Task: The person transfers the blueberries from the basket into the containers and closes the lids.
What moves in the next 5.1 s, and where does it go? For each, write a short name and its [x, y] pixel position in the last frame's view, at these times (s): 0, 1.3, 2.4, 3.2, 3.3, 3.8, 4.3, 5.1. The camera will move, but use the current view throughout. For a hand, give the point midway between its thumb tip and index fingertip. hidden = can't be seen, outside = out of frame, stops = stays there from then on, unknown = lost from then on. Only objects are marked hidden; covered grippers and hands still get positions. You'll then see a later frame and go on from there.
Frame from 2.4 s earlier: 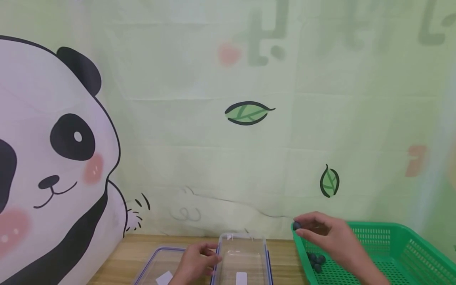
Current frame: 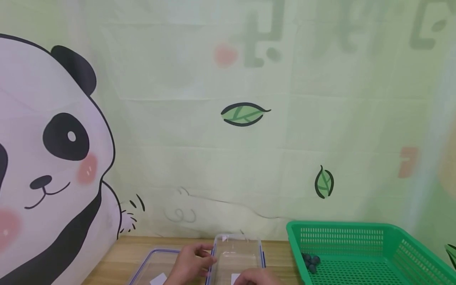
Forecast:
blueberry: [315, 260] [315, 260] [315, 260] [315, 260] [315, 260] [315, 260] [315, 259] [311, 231]
right hand: [232, 279] [265, 237] [295, 217] [307, 247] [308, 249] [307, 249] [307, 250] [301, 224]

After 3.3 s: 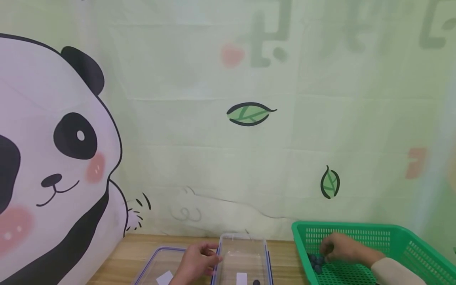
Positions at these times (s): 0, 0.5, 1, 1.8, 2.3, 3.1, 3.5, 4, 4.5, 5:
blueberry: [321, 260] [321, 260] [320, 259] [317, 231] [312, 211] [298, 223] [284, 233] [255, 257] hidden hidden
right hand: [313, 249] [312, 249] [312, 250] [307, 224] [303, 207] [289, 218] [276, 226] [250, 248] [235, 276] [235, 280]

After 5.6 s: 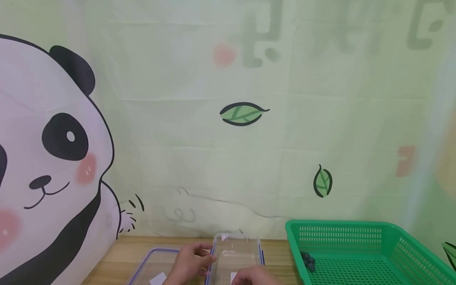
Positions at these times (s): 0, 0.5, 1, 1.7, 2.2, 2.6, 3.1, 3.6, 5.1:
blueberry: [311, 261] [311, 261] [311, 261] [311, 261] [311, 261] [311, 261] [311, 261] [312, 261] [305, 217]
right hand: [231, 279] [235, 270] [245, 256] [280, 222] [292, 218] [299, 229] [302, 245] [302, 251] [297, 213]

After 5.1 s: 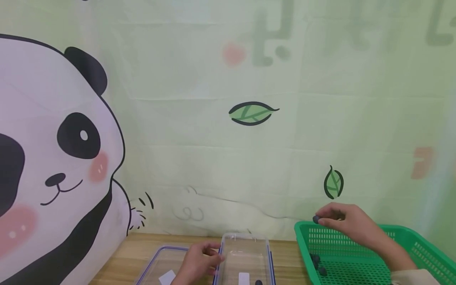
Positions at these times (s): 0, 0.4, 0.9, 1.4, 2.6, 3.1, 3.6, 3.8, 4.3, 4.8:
blueberry: [316, 219] [309, 223] [297, 235] [281, 246] hidden hidden hidden hidden hidden hidden
right hand: [307, 214] [300, 217] [289, 227] [273, 238] [241, 280] [240, 282] [242, 281] [243, 276] [255, 259] [279, 236]

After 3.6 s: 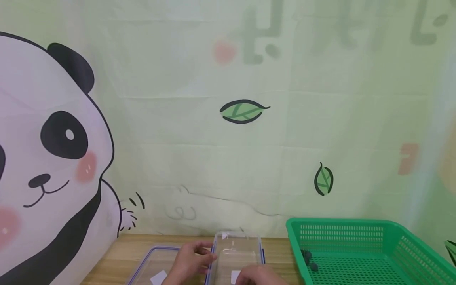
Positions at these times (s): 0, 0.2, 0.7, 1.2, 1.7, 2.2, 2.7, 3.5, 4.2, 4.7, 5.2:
blueberry: [313, 267] [313, 267] [313, 267] [313, 267] [313, 267] [313, 267] [313, 267] [315, 266] [314, 261] [303, 230] [292, 223]
right hand: [234, 279] [235, 275] [247, 257] [270, 234] [291, 215] [296, 220] [300, 238] [303, 254] [302, 250] [294, 223] [285, 218]

